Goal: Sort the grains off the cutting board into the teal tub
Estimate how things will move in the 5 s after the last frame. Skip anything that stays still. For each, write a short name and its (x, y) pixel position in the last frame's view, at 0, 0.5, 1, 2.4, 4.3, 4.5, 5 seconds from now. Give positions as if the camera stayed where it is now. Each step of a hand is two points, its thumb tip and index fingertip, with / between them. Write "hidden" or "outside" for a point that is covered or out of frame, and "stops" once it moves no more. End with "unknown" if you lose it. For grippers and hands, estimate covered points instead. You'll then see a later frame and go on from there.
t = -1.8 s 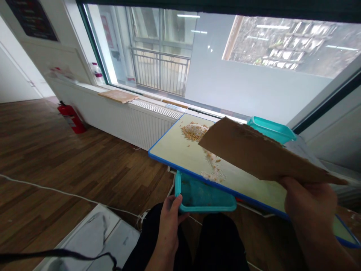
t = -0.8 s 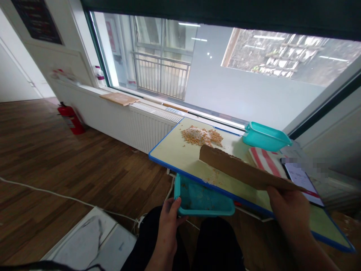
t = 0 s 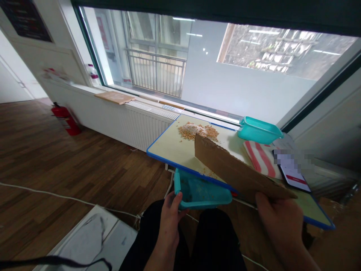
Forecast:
brown cardboard sheet: (237, 171) (236, 175) (238, 179) (238, 178) (254, 163) (258, 163) (251, 164)
left hand: (180, 190)/(179, 191) (180, 195)/(179, 195) (181, 194)/(180, 195) (177, 192)/(176, 194) (175, 193)/(174, 194) (178, 192)/(177, 194) (173, 192)/(173, 193)
right hand: (260, 191)/(258, 190) (261, 198)/(257, 194) (267, 202)/(265, 201) (259, 188)/(257, 186) (268, 176)/(269, 174) (276, 184)/(277, 185) (261, 185)/(261, 195)

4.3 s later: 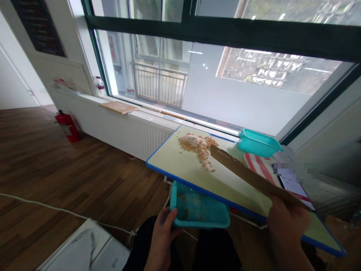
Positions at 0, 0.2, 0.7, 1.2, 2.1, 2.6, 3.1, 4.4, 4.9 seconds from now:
brown cardboard sheet: (254, 178) (258, 178) (251, 179) (236, 174) (220, 175) (218, 175) (212, 177) (167, 141) (167, 148)
teal plastic tub: (199, 207) (200, 208) (196, 206) (194, 205) (193, 203) (193, 204) (185, 198) (176, 195) (174, 194)
left hand: (173, 209)/(172, 209) (176, 208)/(175, 209) (171, 207)/(171, 208) (170, 206)/(169, 207) (168, 204)/(168, 207) (169, 205)/(168, 207) (161, 203)/(161, 204) (154, 202)/(153, 203) (151, 200)/(151, 202)
right hand: (269, 192)/(270, 190) (277, 201)/(279, 202) (262, 202)/(263, 213) (243, 200)/(243, 199) (226, 199)/(227, 199) (222, 201)/(224, 208) (219, 206)/(221, 201) (181, 127)/(185, 127) (179, 125)/(177, 126)

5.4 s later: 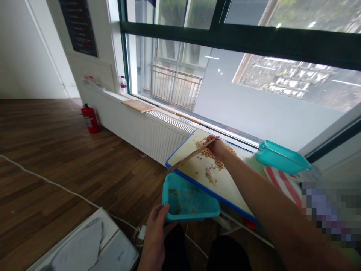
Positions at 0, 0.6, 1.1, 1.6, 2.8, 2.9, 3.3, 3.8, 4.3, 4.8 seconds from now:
brown cardboard sheet: (189, 154) (198, 160) (203, 167) (204, 172) (205, 163) (207, 152) (239, 155) (247, 162) (237, 167) (234, 166)
teal plastic tub: (190, 200) (193, 201) (196, 204) (199, 205) (206, 211) (206, 211) (203, 208) stops
left hand: (166, 204)/(166, 205) (170, 204)/(170, 205) (171, 205)/(170, 207) (176, 207)/(175, 208) (183, 211)/(182, 212) (183, 211)/(182, 211) (179, 209)/(179, 209) stops

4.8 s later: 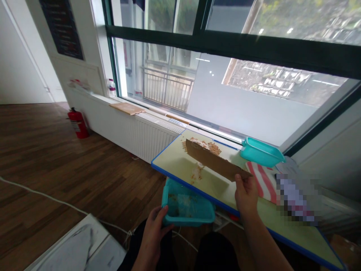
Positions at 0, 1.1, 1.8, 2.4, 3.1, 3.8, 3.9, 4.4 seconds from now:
brown cardboard sheet: (215, 163) (215, 164) (214, 169) (211, 176) (166, 153) (178, 161) (183, 164) (194, 173)
teal plastic tub: (187, 204) (190, 206) (190, 208) (189, 207) (175, 200) (187, 204) (189, 205) (200, 209)
left hand: (165, 207)/(164, 207) (166, 206)/(165, 207) (165, 206)/(165, 208) (164, 206)/(164, 209) (153, 202)/(154, 206) (163, 206)/(164, 209) (165, 206)/(167, 208) (174, 208)/(175, 210)
right hand: (237, 175)/(237, 173) (234, 175)/(235, 171) (234, 182)/(233, 177) (233, 186)/(232, 180) (188, 151)/(188, 144) (202, 153)/(201, 149) (206, 155)/(206, 151) (210, 157)/(210, 155)

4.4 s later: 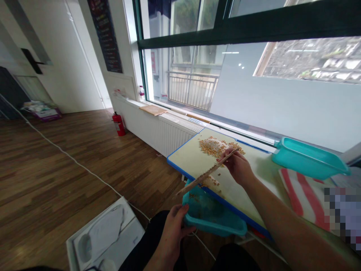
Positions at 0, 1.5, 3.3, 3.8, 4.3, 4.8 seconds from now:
brown cardboard sheet: (208, 173) (283, 179) (279, 243) (248, 197) (238, 210) (234, 188)
teal plastic tub: (213, 212) (204, 205) stops
right hand: (226, 157)/(227, 155) (308, 225)/(301, 215) outside (265, 233)/(271, 221) (258, 258)/(265, 243) (253, 222)/(260, 213)

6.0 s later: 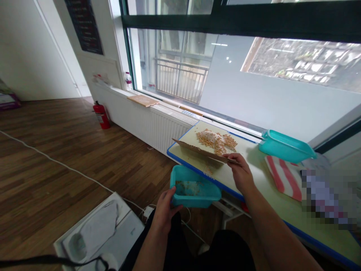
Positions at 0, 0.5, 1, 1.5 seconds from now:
brown cardboard sheet: (203, 153) (207, 160) (225, 152) (218, 166)
teal plastic tub: (194, 188) (186, 181) (194, 182) (201, 188)
left hand: (174, 186)/(174, 190) (167, 178)/(168, 181) (176, 181)/(175, 184) (182, 184)/(181, 187)
right hand: (228, 163)/(230, 160) (234, 165)/(234, 160) (252, 166)/(252, 161) (244, 184)/(243, 180)

